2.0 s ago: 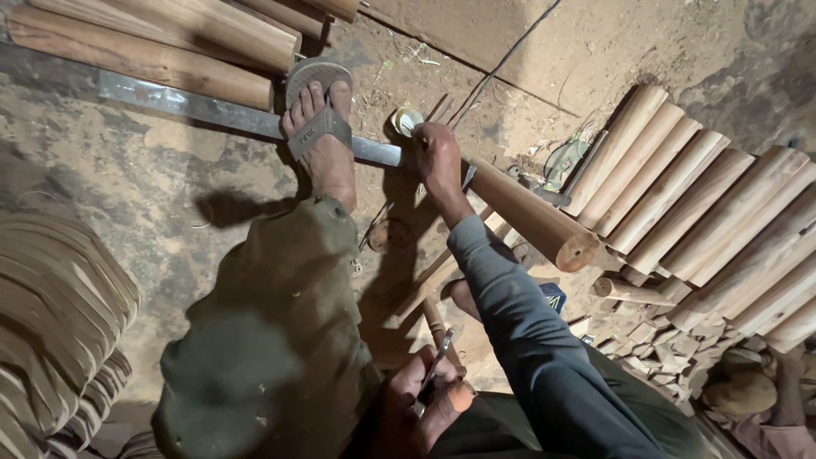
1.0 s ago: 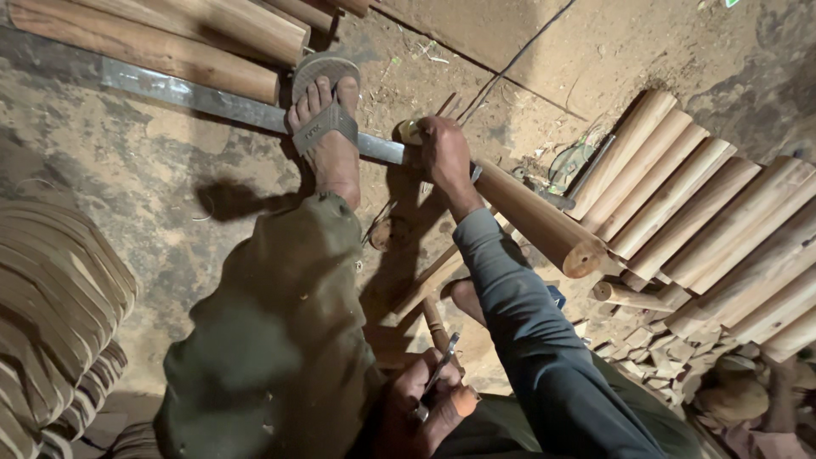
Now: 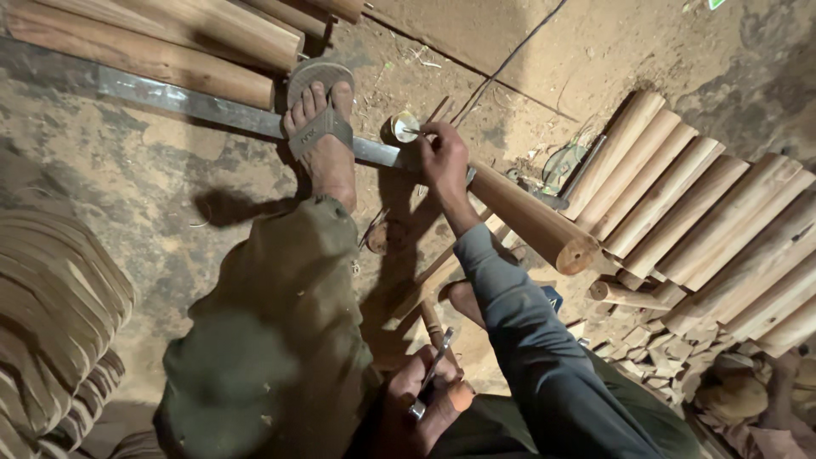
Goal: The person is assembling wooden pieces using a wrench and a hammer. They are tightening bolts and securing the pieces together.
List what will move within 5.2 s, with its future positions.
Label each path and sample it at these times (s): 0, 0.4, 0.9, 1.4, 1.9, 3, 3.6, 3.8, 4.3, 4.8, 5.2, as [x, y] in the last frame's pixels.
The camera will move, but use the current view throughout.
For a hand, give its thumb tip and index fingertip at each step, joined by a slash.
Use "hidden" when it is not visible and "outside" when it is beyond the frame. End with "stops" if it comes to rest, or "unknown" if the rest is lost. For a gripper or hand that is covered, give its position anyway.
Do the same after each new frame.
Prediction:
metal bolt: [413, 130] [423, 128] [419, 122] [599, 310] [622, 349] [587, 269] [582, 232] [577, 239] [579, 254] [580, 251] [561, 259]
long ring wrench: [432, 372] [433, 371] [430, 372] [430, 391] [447, 424] [550, 210] [532, 181] [533, 186] [545, 195] [549, 191] [522, 191]
short open-end wrench: [437, 360] [438, 358] [435, 360] [427, 349] [455, 389] [552, 208] [538, 179] [537, 184] [548, 193] [551, 189] [522, 191]
flat wooden plank: [439, 269] [439, 269] [439, 269] [439, 269] [439, 269] [439, 269] [441, 250] [475, 268] [605, 417] [634, 418] outside
left hand: [468, 392]/[449, 390] [467, 390]/[449, 387] [463, 390]/[450, 379] [443, 353]/[443, 353] [475, 379]/[463, 392] [557, 242]/[561, 224] [545, 223]/[546, 207] [544, 222]/[544, 210] [555, 227]/[556, 218] [545, 226]/[554, 217] [532, 232]/[540, 196]
right hand: [422, 137]/[423, 131] [435, 131]/[434, 128] [432, 118]/[429, 118] [577, 277]/[581, 271] [593, 290]/[605, 287] [585, 243]/[584, 237] [426, 248]/[442, 241] [463, 266]/[473, 255] [529, 406]/[600, 395] [536, 417]/[609, 401] [556, 434]/[635, 420]

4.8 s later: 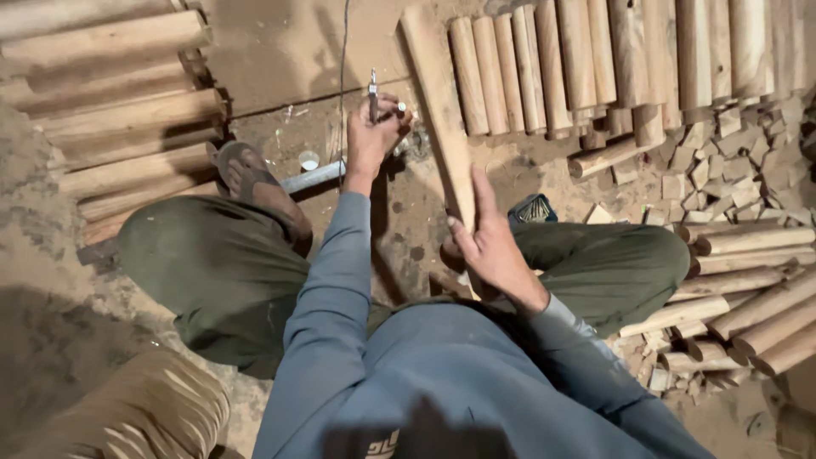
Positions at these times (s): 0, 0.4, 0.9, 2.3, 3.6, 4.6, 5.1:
metal bolt: [402, 108] [389, 126] stops
long ring wrench: [374, 99] [360, 113] [354, 165] [354, 163] [441, 120] [442, 103] [452, 133]
short open-end wrench: [374, 97] [360, 113] [347, 160] [347, 156] [391, 156] [396, 165] [401, 164]
flat wooden plank: [446, 147] [454, 148] [432, 161] [443, 215] [388, 231] hidden hidden
left hand: [398, 122]/[395, 112] [393, 131]/[377, 108] [350, 134]/[358, 130] [332, 135]/[348, 132] [400, 152]/[402, 158] [397, 142]/[403, 134] [398, 144]/[404, 134]
right hand: [454, 225]/[477, 169] [458, 216]/[482, 158] [436, 188]/[466, 127] [421, 229]/[426, 228] [419, 107]/[422, 123] [391, 121]/[401, 117] [398, 125]/[407, 125]

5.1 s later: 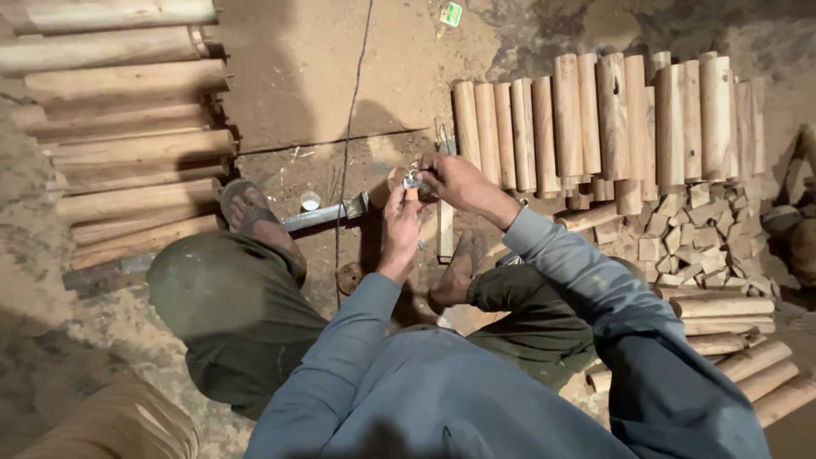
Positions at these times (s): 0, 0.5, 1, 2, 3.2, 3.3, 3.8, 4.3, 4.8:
long ring wrench: [467, 190] [456, 202] [447, 205] [448, 206] [479, 168] [478, 175] [445, 191] [441, 206] [451, 197]
left hand: [414, 195]/[419, 185] [414, 195]/[421, 192] [410, 194]/[418, 192] [437, 208]/[443, 193] [432, 194]/[430, 198] [428, 192]/[429, 198] [421, 191]/[423, 193] [423, 190]/[430, 172] [417, 188]/[431, 172]
right hand: [417, 179]/[424, 179] [417, 183]/[423, 186] [433, 192]/[429, 196] [464, 217]/[458, 226] [486, 195]/[481, 213] [490, 198]/[483, 217] [462, 213]/[457, 230] [458, 217]/[458, 232] [469, 206]/[473, 220]

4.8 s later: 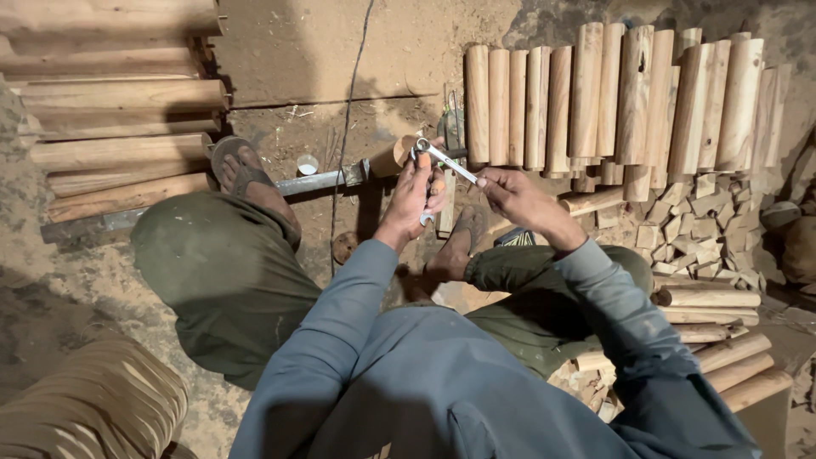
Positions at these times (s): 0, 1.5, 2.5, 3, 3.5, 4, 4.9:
long ring wrench: [462, 171] [451, 188] [448, 182] [410, 198] [432, 127] [377, 167] [379, 142]
short open-end wrench: [421, 187] [422, 192] [405, 203] hidden hidden hidden hidden
left hand: [425, 157]/[441, 142] [438, 165]/[452, 173] [422, 188]/[426, 199] [430, 163]/[386, 121] [422, 166]/[385, 129] [426, 163]/[403, 129] [424, 165]/[399, 130]
right hand: [480, 182]/[481, 198] [469, 200]/[462, 213] [468, 198]/[466, 194] [376, 266]/[363, 258] [419, 42]/[416, 43] [290, 205]/[269, 189] [264, 145]/[260, 132]

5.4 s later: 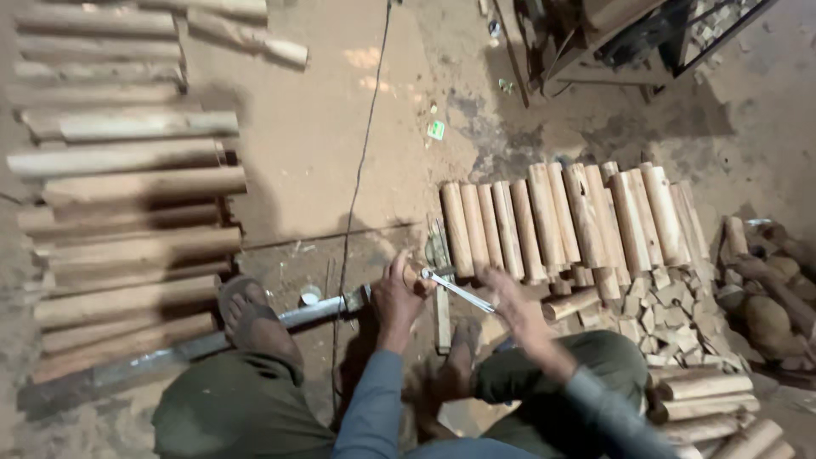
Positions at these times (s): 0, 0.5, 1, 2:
long ring wrench: [460, 292] [449, 292] [437, 293] [446, 296]
right hand: [498, 308]/[486, 284] [336, 188]/[334, 186] [431, 362]/[414, 333] [441, 362]/[413, 350]

